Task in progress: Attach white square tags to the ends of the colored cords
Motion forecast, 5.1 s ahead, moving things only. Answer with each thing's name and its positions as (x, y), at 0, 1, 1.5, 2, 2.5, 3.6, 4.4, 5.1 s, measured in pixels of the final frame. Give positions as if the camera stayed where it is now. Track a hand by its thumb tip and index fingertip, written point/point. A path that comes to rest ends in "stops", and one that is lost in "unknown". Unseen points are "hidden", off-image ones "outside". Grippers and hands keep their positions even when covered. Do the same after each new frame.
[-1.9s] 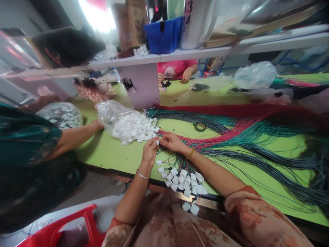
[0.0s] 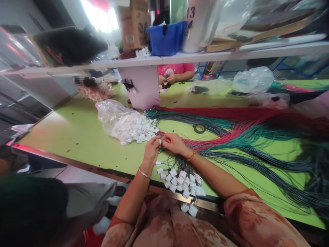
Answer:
white square tag: hidden hidden hidden (151, 142) (157, 141) (155, 144) (156, 143) (159, 145)
left hand: (160, 140)/(159, 138) (180, 164)/(181, 160) (140, 145)/(142, 145) (151, 139)/(152, 140) (158, 139)/(158, 140) (156, 141)/(156, 141) (155, 140)/(156, 141) (158, 141)/(159, 141)
right hand: (163, 142)/(166, 144) (160, 151)/(161, 152) (160, 146)/(160, 147) (158, 144)/(159, 145) (162, 144)/(164, 145) (164, 135)/(164, 136) (162, 143)/(163, 144) (162, 143)/(165, 146)

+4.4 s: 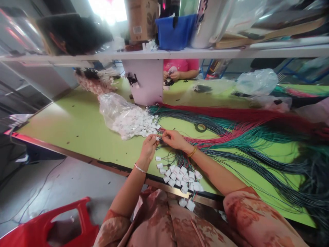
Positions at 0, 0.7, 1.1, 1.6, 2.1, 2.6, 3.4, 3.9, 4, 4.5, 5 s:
left hand: (157, 135)/(157, 137) (160, 137)/(160, 137) (160, 137)/(160, 137) (158, 137)/(159, 137) (158, 137)/(159, 137) (157, 136)/(157, 137) (160, 137)/(162, 138) (199, 184)/(201, 176) (186, 167)/(190, 162) (151, 137)/(150, 136) (154, 131)/(150, 130)
right hand: (163, 139)/(164, 140) (163, 139)/(166, 142) (163, 138)/(164, 141) (165, 129)/(166, 130) (166, 125)/(167, 127) (163, 136)/(166, 139) (164, 141)/(166, 143) (162, 147)/(162, 147) (162, 146)/(163, 147) (163, 144)/(163, 144) (160, 136)/(162, 138)

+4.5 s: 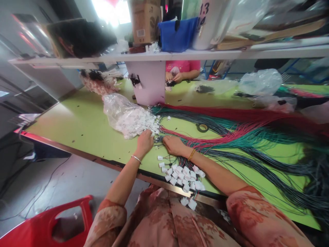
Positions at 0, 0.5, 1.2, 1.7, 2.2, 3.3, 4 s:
white square tag: hidden (152, 130) (160, 135) (162, 136) (156, 141) (160, 136) (160, 136)
left hand: (153, 136)/(153, 136) (156, 130)/(153, 130) (160, 134)/(160, 133) (162, 136)/(162, 134) (157, 137)/(158, 135) (160, 134)/(159, 134) (160, 134)/(160, 134)
right hand: (165, 144)/(165, 144) (162, 136)/(164, 138) (166, 137)/(168, 140) (166, 139)/(167, 142) (171, 134)/(172, 135) (166, 136)/(167, 138) (167, 137)/(168, 138)

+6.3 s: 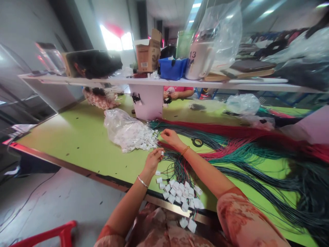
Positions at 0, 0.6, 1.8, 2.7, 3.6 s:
right hand: (163, 136)/(163, 138) (165, 152)/(168, 155) (168, 153)/(168, 151) (185, 141)/(186, 146) (173, 145)/(174, 146)

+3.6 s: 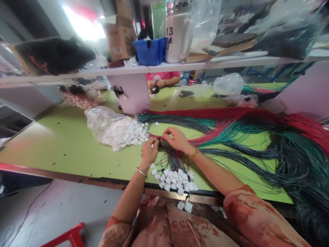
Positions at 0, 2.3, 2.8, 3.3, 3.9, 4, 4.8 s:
left hand: (158, 142)/(159, 144) (164, 143)/(161, 149) (188, 167)/(180, 167) (158, 152)/(159, 153) (139, 147)/(140, 146) (138, 145)/(138, 144) (146, 142)/(146, 142)
right hand: (162, 137)/(164, 137) (161, 178)/(156, 176) (180, 130)/(180, 129) (156, 152)/(156, 153) (151, 147)/(152, 148) stops

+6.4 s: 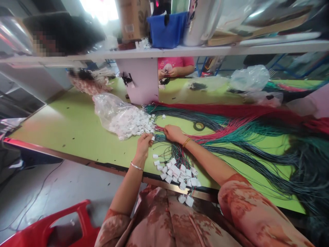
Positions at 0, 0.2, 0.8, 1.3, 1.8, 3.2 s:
right hand: (166, 132)/(166, 133) (166, 131)/(166, 131) (157, 131)/(157, 132) (161, 135)/(162, 138) (160, 138)/(161, 141) (153, 122)/(153, 124)

